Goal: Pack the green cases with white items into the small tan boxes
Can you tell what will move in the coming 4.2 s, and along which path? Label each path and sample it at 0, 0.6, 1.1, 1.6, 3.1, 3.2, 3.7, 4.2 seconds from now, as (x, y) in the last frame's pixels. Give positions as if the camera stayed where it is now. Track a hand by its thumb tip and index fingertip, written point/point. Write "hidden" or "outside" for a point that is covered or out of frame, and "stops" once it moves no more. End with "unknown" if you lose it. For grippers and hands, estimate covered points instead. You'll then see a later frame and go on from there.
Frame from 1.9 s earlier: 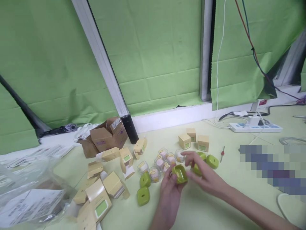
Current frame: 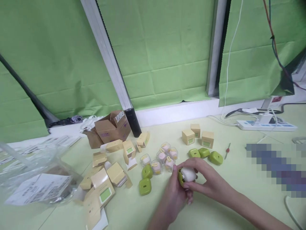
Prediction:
green plastic case lid: (182, 178) (181, 180) (180, 187) (180, 181) (189, 166) (189, 165) (190, 170) (200, 163)
clear case with white item: (188, 174) (188, 179) (187, 185) (178, 180) (187, 173) (188, 172) (188, 176) (190, 167)
small tan box with green label: (117, 174) (117, 174) (117, 174) (117, 174) (117, 174) (118, 175) (116, 175) (136, 145)
left hand: (175, 165)/(190, 170) (181, 172)/(187, 178) (180, 181)/(183, 179) (185, 177)/(183, 173) (128, 167)/(124, 159) (126, 170)/(119, 163) (120, 167)/(119, 158) (142, 152)/(124, 133)
right hand: (185, 185)/(181, 170) (183, 185)/(179, 176) (183, 192)/(176, 182) (190, 184)/(187, 182) (195, 174)/(183, 163) (195, 174)/(182, 163) (194, 178)/(184, 165) (197, 170)/(190, 156)

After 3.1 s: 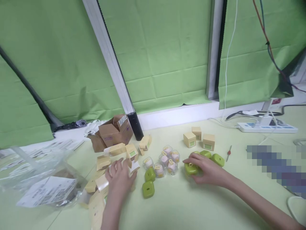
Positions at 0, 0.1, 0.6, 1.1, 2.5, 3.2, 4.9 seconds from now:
green plastic case lid: (191, 169) (192, 168) (193, 172) (202, 165) (201, 161) hidden hidden
clear case with white item: (190, 175) (191, 175) (191, 179) (193, 169) (196, 167) hidden hidden
small tan box with green label: (120, 176) (122, 178) (121, 178) (141, 148) (187, 170) (180, 164) (184, 167)
left hand: (132, 170)/(128, 162) (130, 173)/(123, 167) (124, 170)/(123, 161) (146, 155)/(129, 137) (183, 168)/(185, 166) (183, 171)/(166, 156) (182, 171)/(169, 161)
right hand: (197, 176)/(185, 166) (197, 177)/(185, 165) (197, 181)/(186, 168) (200, 172)/(192, 158) (200, 159)/(194, 155) (200, 159)/(194, 162) (196, 170)/(194, 158)

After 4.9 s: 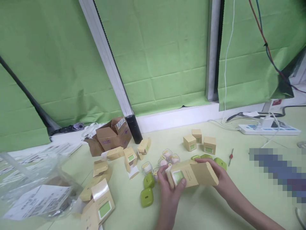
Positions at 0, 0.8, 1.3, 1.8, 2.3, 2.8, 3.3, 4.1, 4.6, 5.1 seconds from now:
small tan box with green label: (185, 175) (188, 181) (195, 183) (194, 185) (197, 189) (190, 184) (188, 184) (223, 142) (225, 142) (225, 142)
green plastic case lid: (147, 197) (147, 197) (147, 197) (147, 197) (147, 197) (147, 197) (147, 197) (146, 197) (160, 186) (176, 170)
clear case with pinkish-white item: (175, 158) (175, 158) (175, 158) (175, 158) (175, 158) (175, 158) (175, 158) (175, 158) (176, 162) (179, 164)
left hand: (182, 178)/(169, 166) (177, 177)/(173, 164) (180, 176)/(196, 177) (179, 175)/(192, 174) (182, 177)/(200, 183) (178, 178)/(176, 171) (183, 182)/(179, 172) (146, 200)/(144, 190) (162, 188)/(154, 176) (170, 167)/(175, 166)
right hand: (197, 178)/(195, 164) (199, 176)/(191, 166) (204, 181)/(198, 162) (198, 192)/(198, 177) (200, 190)/(196, 171) (199, 176)/(192, 161) (197, 184)/(189, 163) (214, 141)/(212, 134) (172, 176)/(169, 174) unknown

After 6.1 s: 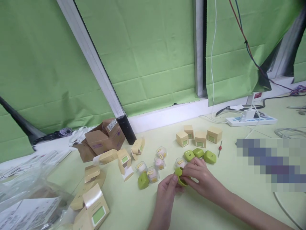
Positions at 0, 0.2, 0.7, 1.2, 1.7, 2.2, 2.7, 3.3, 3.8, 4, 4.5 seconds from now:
green plastic case lid: (181, 177) (181, 177) (183, 182) (182, 187) (178, 183) (158, 176) (163, 176) (170, 178) (174, 187) (176, 188) (176, 197)
clear case with pinkish-white item: hidden hidden hidden hidden hidden (182, 187) (189, 171) (191, 174) (186, 184) (187, 187) (184, 190)
left hand: (177, 175)/(183, 178) (178, 179)/(183, 184) (183, 185)/(179, 184) (181, 187)/(179, 188) (174, 183)/(173, 168) (151, 169)/(159, 169) (158, 171)/(162, 169) (163, 173)/(170, 172) (175, 188)/(175, 181) (173, 181)/(180, 184) (172, 180)/(188, 191)
right hand: (183, 176)/(182, 180) (185, 176)/(183, 182) (185, 179)/(186, 185) (185, 202)/(187, 187) (182, 192)/(178, 170) (185, 187)/(180, 179) (183, 173)/(182, 168) (191, 185)/(184, 170) (183, 197)/(183, 181) (184, 208)/(182, 187) (180, 199)/(173, 186)

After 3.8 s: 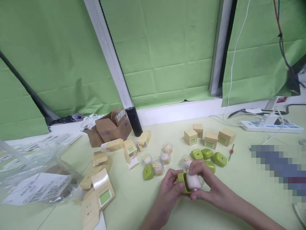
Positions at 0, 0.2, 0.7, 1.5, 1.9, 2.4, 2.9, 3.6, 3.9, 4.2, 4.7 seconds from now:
green plastic case lid: (184, 183) (186, 184) (185, 193) (183, 199) (183, 199) (183, 200) (183, 201) (176, 185) (176, 185) (180, 183) (176, 188)
clear case with pinkish-white item: (194, 181) (195, 185) (191, 187) (191, 193) (192, 200) (192, 202) (190, 200) (182, 186) (181, 185) (174, 180) (183, 190)
left hand: (184, 184)/(183, 177) (181, 177)/(188, 181) (179, 176)/(195, 189) (183, 189)/(192, 189) (186, 202)/(188, 197) (188, 204)/(192, 196) (185, 197)/(195, 194) (188, 187)/(184, 183) (188, 186)/(183, 183) (179, 179)/(176, 175) (192, 197)/(183, 186)
right hand: (191, 194)/(192, 178) (191, 205)/(190, 184) (188, 195)/(182, 182) (188, 199)/(184, 190) (192, 207)/(188, 204) (194, 208)/(190, 205) (189, 210)/(183, 198) (192, 192)/(194, 193) (192, 192)/(195, 192) (198, 187)/(190, 178) (195, 197)/(193, 193)

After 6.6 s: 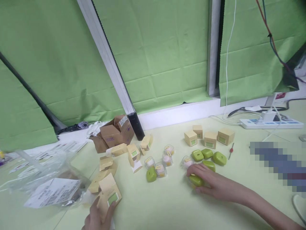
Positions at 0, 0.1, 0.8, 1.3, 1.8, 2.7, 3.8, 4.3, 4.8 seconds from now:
green plastic case lid: (197, 180) (198, 182) (203, 178) (203, 188) (205, 189) (206, 184) (206, 186) (208, 186) (209, 193)
clear case with pinkish-white item: (194, 186) (195, 188) (202, 187) hidden hidden hidden hidden hidden hidden
small tan box with green label: (115, 193) (116, 193) (127, 193) (171, 169) (166, 170) (165, 171) stops
right hand: (200, 190)/(191, 182) (203, 192)/(193, 184) (203, 190)/(194, 174) (206, 198)/(195, 188) (208, 197)/(199, 193) (208, 193)/(199, 186) (209, 193)/(192, 184) (211, 192)/(198, 186) (215, 198)/(201, 196)

